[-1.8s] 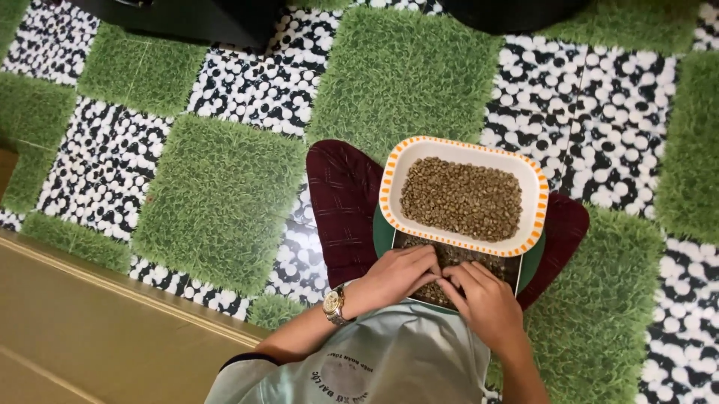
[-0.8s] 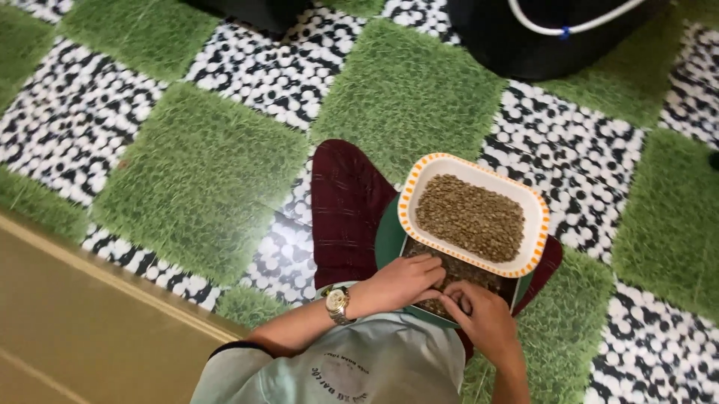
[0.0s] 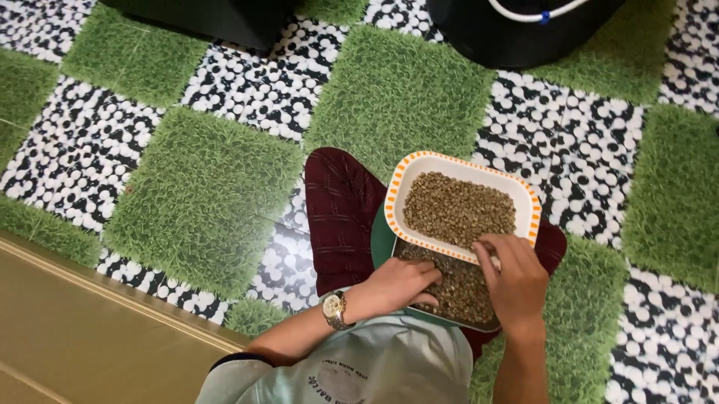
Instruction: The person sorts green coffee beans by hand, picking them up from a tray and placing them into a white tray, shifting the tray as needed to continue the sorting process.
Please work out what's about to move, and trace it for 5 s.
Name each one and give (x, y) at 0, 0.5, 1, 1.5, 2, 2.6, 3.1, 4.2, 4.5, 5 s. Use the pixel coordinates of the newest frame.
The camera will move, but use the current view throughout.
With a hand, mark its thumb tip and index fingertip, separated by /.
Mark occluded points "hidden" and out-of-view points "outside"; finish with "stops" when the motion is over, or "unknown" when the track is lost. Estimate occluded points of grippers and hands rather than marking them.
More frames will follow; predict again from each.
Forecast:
left hand: (435, 305)/(431, 278) (432, 288)/(431, 281) (430, 285)/(431, 280) (428, 287)/(431, 278) (432, 287)/(430, 280) (432, 289)/(431, 282) (428, 294)/(427, 288) (419, 297)/(423, 290) (413, 298)/(423, 293) (419, 289)/(434, 284)
right hand: (477, 248)/(482, 240) (441, 296)/(449, 277) (443, 295)/(449, 283) (442, 294)/(444, 285) (448, 290)/(449, 281) (489, 249)/(491, 241) (451, 299)/(451, 289) (436, 313)/(440, 298) (443, 306)/(443, 298) (445, 302)/(452, 290)

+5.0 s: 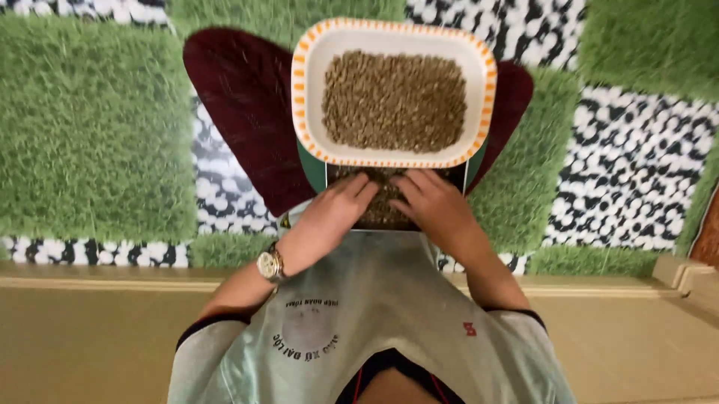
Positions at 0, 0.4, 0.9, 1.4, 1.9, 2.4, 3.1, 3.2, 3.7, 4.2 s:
left hand: (361, 194)/(376, 184) (382, 193)/(378, 187) (375, 133)/(375, 115) (400, 203)/(395, 188) (396, 194)/(381, 173) (388, 186)/(383, 173) (378, 189)/(385, 180) (379, 189)/(385, 181) (387, 187)/(384, 188) (393, 183)/(383, 189)
right hand: (393, 198)/(398, 184) (392, 192)/(394, 188) (401, 201)/(395, 191) (447, 137)/(446, 131) (415, 191)/(419, 181) (400, 183)/(402, 174) (402, 185)/(405, 178) (402, 185)/(405, 180) (398, 187)/(402, 184) (398, 190)/(405, 187)

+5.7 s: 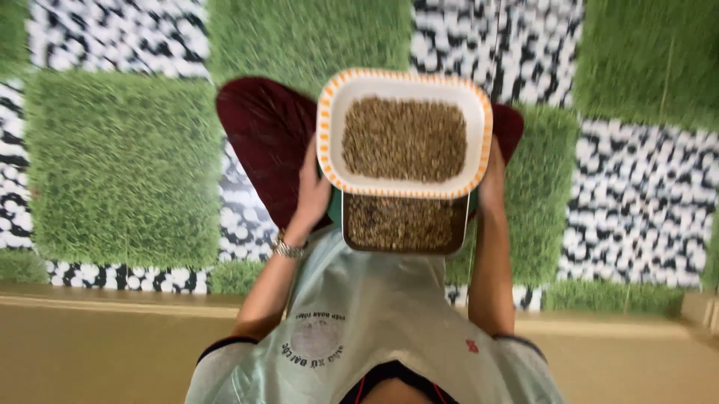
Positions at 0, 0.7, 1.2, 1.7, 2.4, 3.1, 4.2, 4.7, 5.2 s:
left hand: (338, 160)/(321, 131) (342, 159)/(319, 124) (302, 227)/(313, 219) (398, 230)/(395, 216) (393, 222)/(396, 214) (392, 209)/(398, 210) (399, 203)/(395, 205) (402, 225)/(397, 218) (399, 224)/(396, 212)
right hand: (489, 144)/(482, 131) (486, 155)/(488, 135) (496, 181)/(500, 170) (437, 232)/(430, 219) (428, 218)/(430, 217) (426, 218)/(426, 215) (458, 142)/(455, 132) (453, 140)/(455, 135) (416, 230)/(416, 223)

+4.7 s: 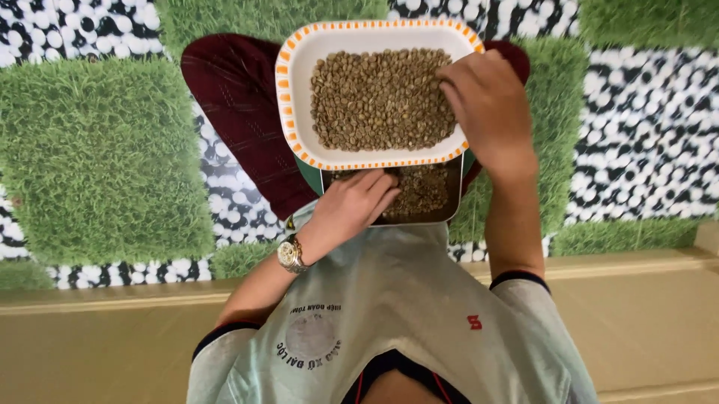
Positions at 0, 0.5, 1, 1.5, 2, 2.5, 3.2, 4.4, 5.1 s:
left hand: (392, 189)/(386, 181) (389, 188)/(384, 175) (385, 185)/(389, 175) (380, 186)/(392, 178) (383, 190)/(381, 181) (385, 193)/(382, 188) (375, 194)/(381, 186) (365, 159)/(348, 171) (370, 191)/(370, 184)
right hand: (441, 82)/(442, 75) (408, 193)/(408, 185) (401, 183)/(405, 179) (398, 187)/(400, 182) (402, 147)/(396, 142) (398, 127)/(403, 122) (391, 190)/(399, 192) (380, 200)/(392, 183) (382, 203)/(391, 190)

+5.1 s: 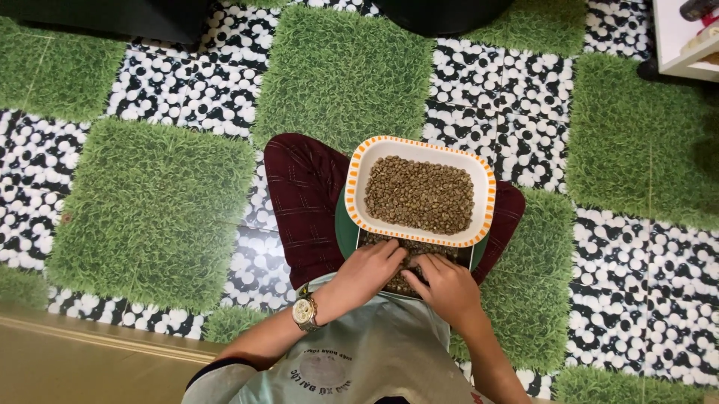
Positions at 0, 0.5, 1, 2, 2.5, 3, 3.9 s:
left hand: (399, 261)/(400, 255) (399, 273)/(396, 258) (391, 263)/(394, 256) (405, 263)/(397, 256) (407, 259)/(393, 261) (406, 252)/(396, 257) (396, 213)/(397, 209)
right hand: (406, 273)/(414, 265) (505, 282)/(507, 267) (416, 276)/(414, 260) (405, 270)/(410, 261) (404, 264)/(409, 261) (406, 258)/(410, 260) (431, 228)/(439, 235)

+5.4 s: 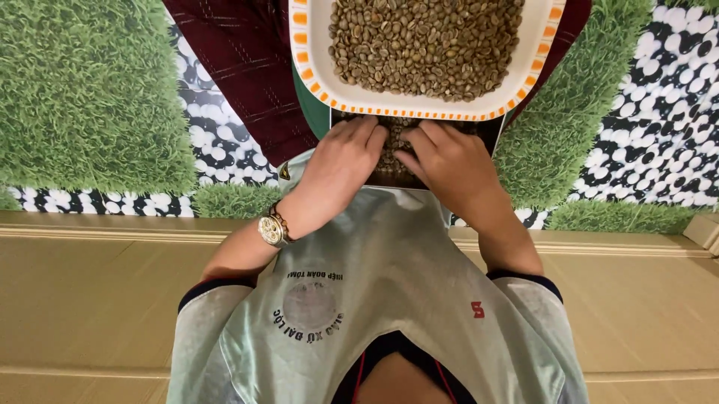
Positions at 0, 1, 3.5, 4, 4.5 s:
left hand: (371, 130)/(382, 127) (371, 134)/(380, 129) (374, 136)/(378, 139) (377, 135)/(379, 140) (394, 163)/(399, 159)

